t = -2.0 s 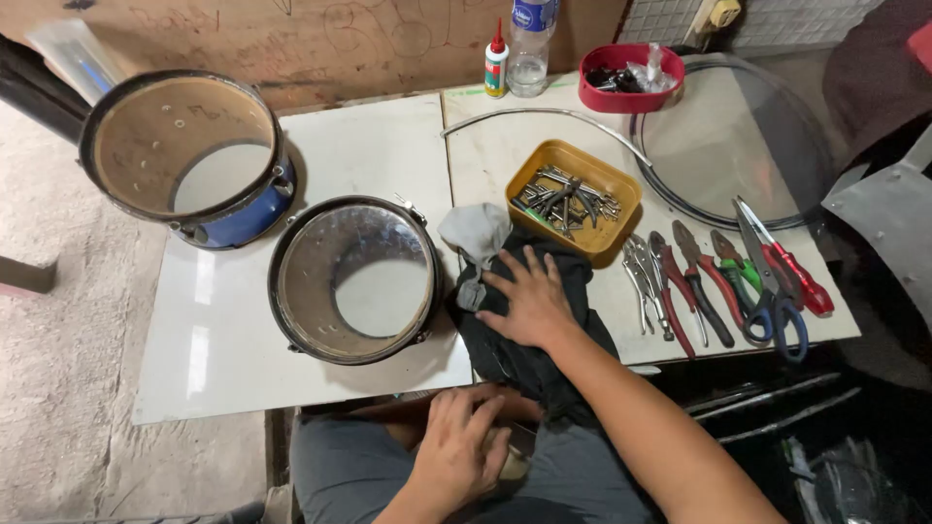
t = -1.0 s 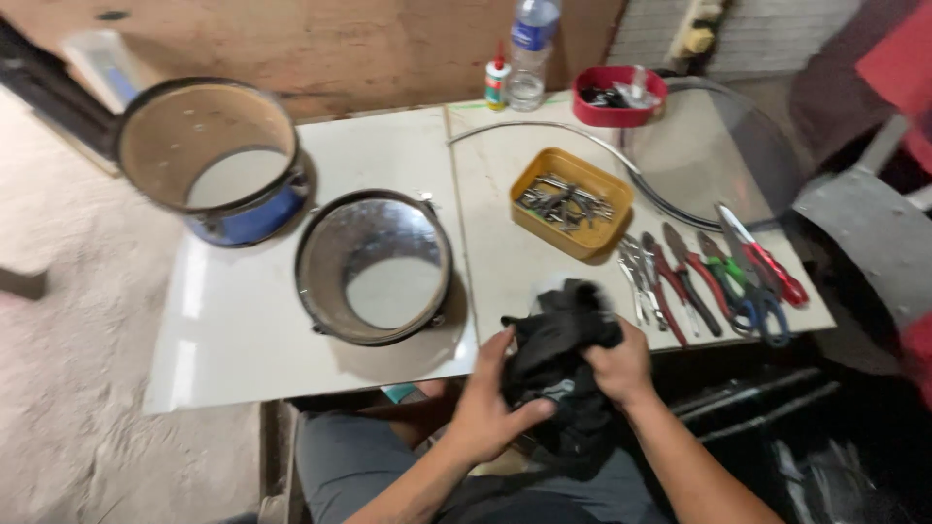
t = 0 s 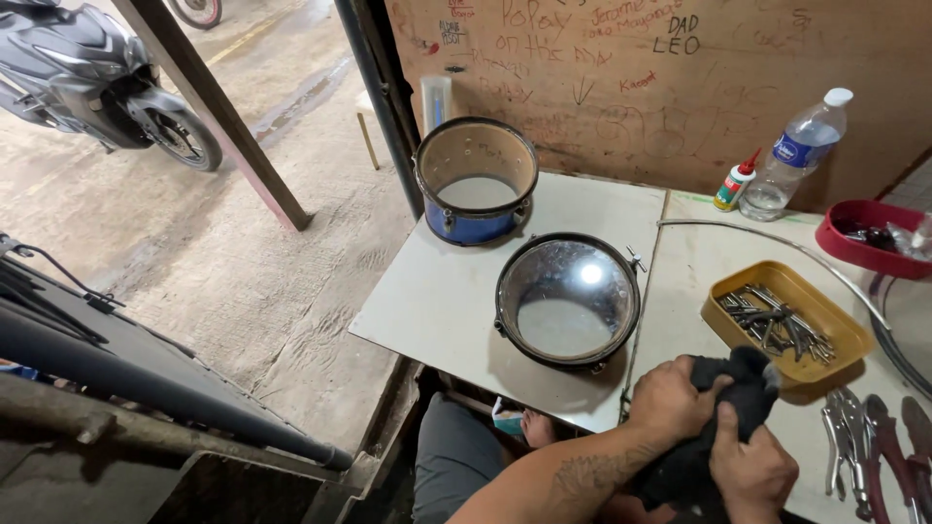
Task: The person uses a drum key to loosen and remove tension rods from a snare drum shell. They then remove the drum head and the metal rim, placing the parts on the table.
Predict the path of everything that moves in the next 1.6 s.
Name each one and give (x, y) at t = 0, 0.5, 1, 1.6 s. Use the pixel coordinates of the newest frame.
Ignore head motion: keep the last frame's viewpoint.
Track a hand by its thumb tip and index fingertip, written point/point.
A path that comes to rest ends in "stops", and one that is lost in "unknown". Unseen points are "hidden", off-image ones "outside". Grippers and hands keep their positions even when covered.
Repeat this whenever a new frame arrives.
black and grey cloth bundle: (714, 429) (710, 485) outside hidden
left hand: (727, 379)/(689, 373) (739, 455)/(741, 438) outside outside
right hand: (723, 405)/(744, 442) outside/(748, 505) outside unknown

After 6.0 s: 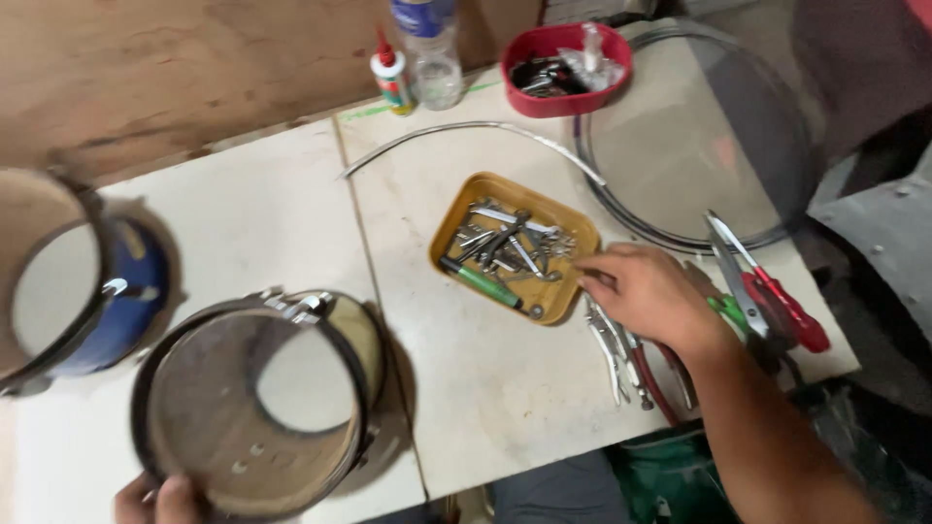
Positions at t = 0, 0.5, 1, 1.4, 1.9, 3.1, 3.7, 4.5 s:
small drum with clear head and black rim: (259, 405) (281, 379) (266, 415) (289, 426) (271, 436) (254, 459) (355, 429) (355, 420)
small silver wrench: hidden hidden hidden hidden hidden (497, 231) (519, 214) (403, 271)
left hand: (177, 478)/(170, 483) (183, 458)/(184, 457) (233, 504)/(225, 506) (179, 492)/(182, 462) (148, 478)/(154, 449) outside/(173, 523) (289, 520)/(266, 483) (296, 508)/(262, 470)
right hand: (584, 279)/(573, 262) (537, 388)/(526, 369) (317, 364)/(307, 341) (354, 398)/(314, 387) (353, 419)/(310, 396) (539, 254)/(553, 243) (561, 221)/(562, 222) (453, 248)/(439, 243)

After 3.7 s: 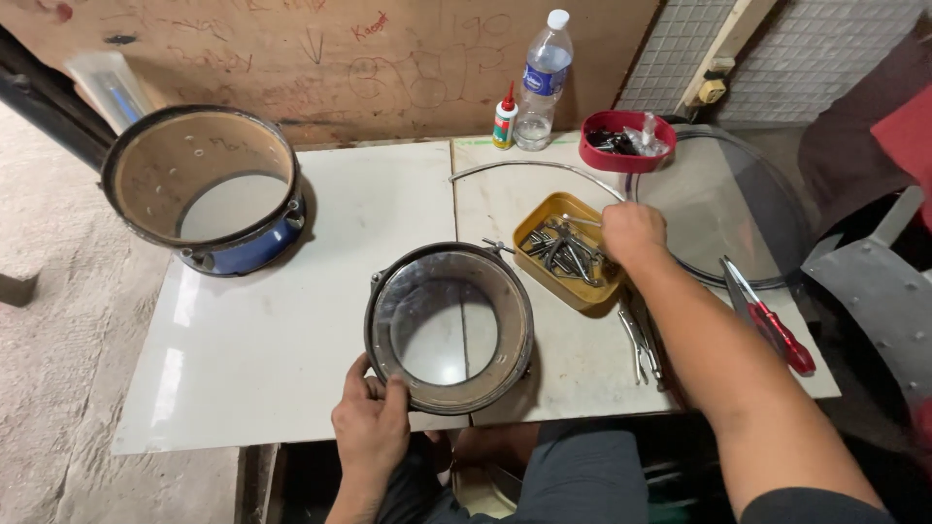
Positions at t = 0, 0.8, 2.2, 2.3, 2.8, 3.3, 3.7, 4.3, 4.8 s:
small silver wrench: (585, 221) (515, 219) (526, 224) (537, 228) (544, 233) (558, 264) (528, 299) (440, 212) (543, 214)
T-shaped metal drum key: (497, 246) (497, 246) (499, 241) (505, 242) (512, 243) (523, 249) (518, 255) (522, 252) (524, 249)
left hand: (395, 377)/(373, 358) (397, 375)/(369, 351) (397, 374)/(350, 350) (398, 375)/(368, 354) (513, 404)/(502, 348) (512, 402)/(502, 353) (511, 407)/(501, 359) (511, 401)/(496, 359) (512, 395)/(494, 350)
right hand: (617, 229)/(617, 233) (553, 208)/(545, 203) (573, 214)/(560, 208) (595, 223)/(570, 215) (610, 235)/(573, 217) (624, 310)/(577, 290) (541, 360)/(527, 349) (427, 211)/(423, 193) (552, 160)/(554, 162)

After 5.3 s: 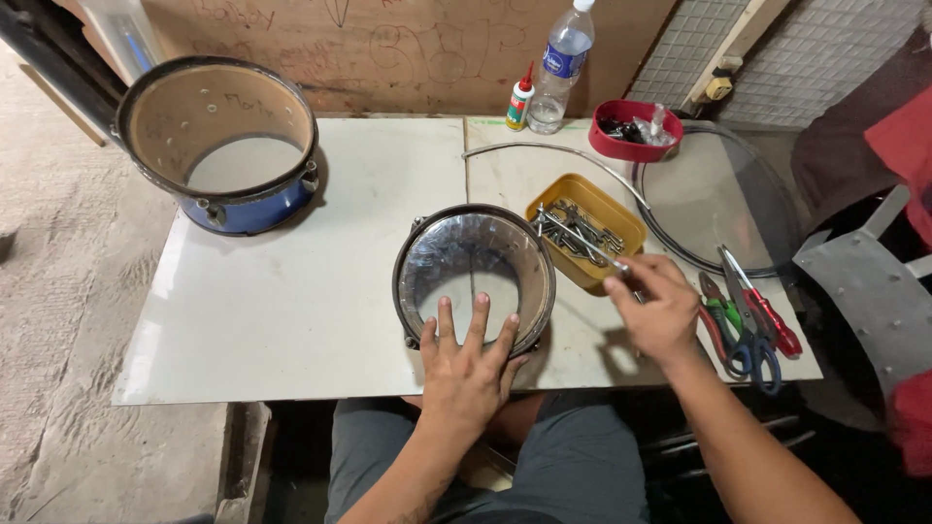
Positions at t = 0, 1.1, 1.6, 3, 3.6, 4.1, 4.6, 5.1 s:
small drum with clear head and black rim: (475, 282) (475, 286) (474, 285) (451, 279) stops
small silver wrench: (580, 239) (513, 245) (551, 257) hidden hidden (409, 263) (406, 258) (388, 251)
T-shaped metal drum key: (540, 217) (545, 222) hidden hidden hidden hidden hidden (389, 200)
left hand: (528, 359)/(514, 316) (511, 291)/(494, 262) (534, 236)/(539, 222) (360, 203)/(360, 199) (392, 172)/(392, 180) (383, 194)/(382, 198) (391, 197)/(379, 192) (412, 237)/(382, 199)
right hand: (608, 281)/(619, 260) (507, 257)/(519, 245) (552, 270)/(556, 258) (505, 262)/(513, 240) (507, 261)/(514, 238) (505, 263)/(513, 239) (507, 264)/(518, 234) (504, 264)/(508, 234)

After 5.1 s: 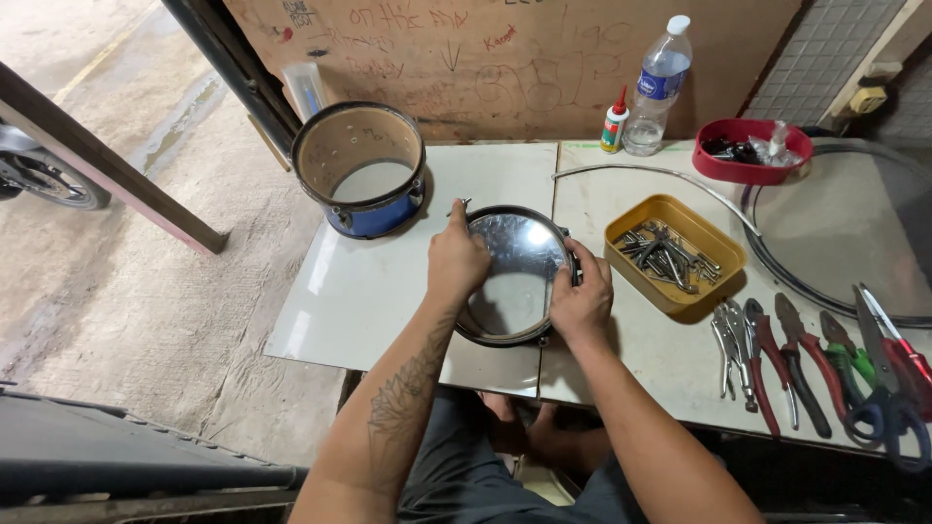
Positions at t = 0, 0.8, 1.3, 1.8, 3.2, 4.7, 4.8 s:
small drum with clear head and black rim: (507, 277) (495, 274) (495, 275) (498, 276) (494, 268) stops
small silver wrench: (460, 251) (434, 237) (426, 213) hidden hidden (448, 196) (453, 191)
left hand: (476, 239)/(457, 206) (416, 264)/(413, 251) (408, 195)/(407, 203) (506, 180)/(508, 182) (476, 149)/(473, 152) (434, 155)/(430, 156) (450, 147)/(447, 150)
right hand: (562, 271)/(567, 243) (549, 253)/(564, 223) (518, 274)/(566, 223) (517, 268)/(565, 224) (515, 263)/(551, 220) stops

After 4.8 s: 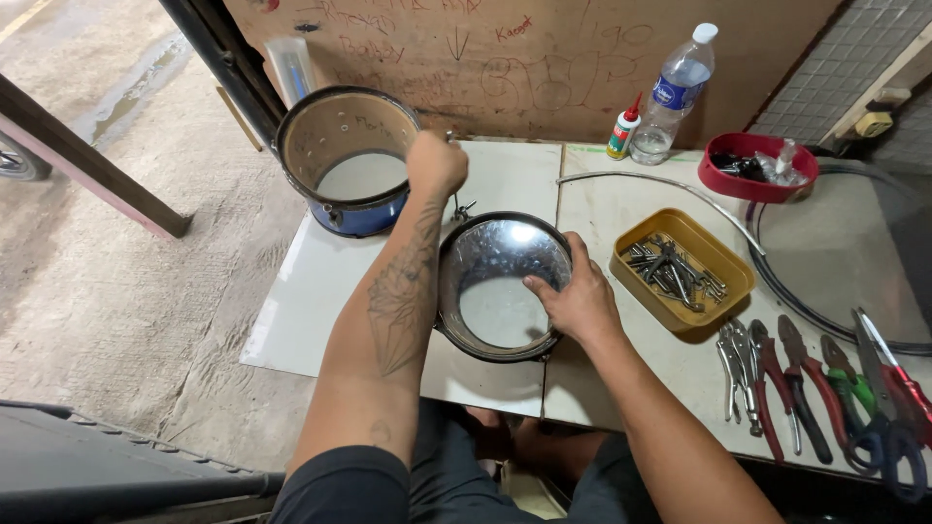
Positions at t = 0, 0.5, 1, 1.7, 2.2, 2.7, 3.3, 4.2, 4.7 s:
small drum with clear head and black rim: (504, 287) (499, 292) (503, 290) (502, 288) (490, 274) stops
small silver wrench: (456, 192) (502, 221) (470, 247) (414, 286) (375, 314) (377, 319) (406, 301) (453, 290) (458, 296)
T-shaped metal drum key: (462, 211) (461, 208) (456, 216) (424, 237) (402, 252) (397, 262) hidden hidden hidden
left hand: (455, 145)/(451, 147) (557, 225)/(541, 225) (494, 290)/(492, 281) (458, 220)/(455, 223) (403, 256)/(401, 258) (402, 268)/(400, 264) (395, 263)/(400, 277) (414, 265)/(411, 270) (439, 273)/(398, 270)
right hand: (530, 280)/(566, 236) (546, 278)/(567, 239) (535, 272)/(559, 240) (534, 270)/(560, 239) (547, 233)/(562, 225) (549, 243)/(555, 223) stops

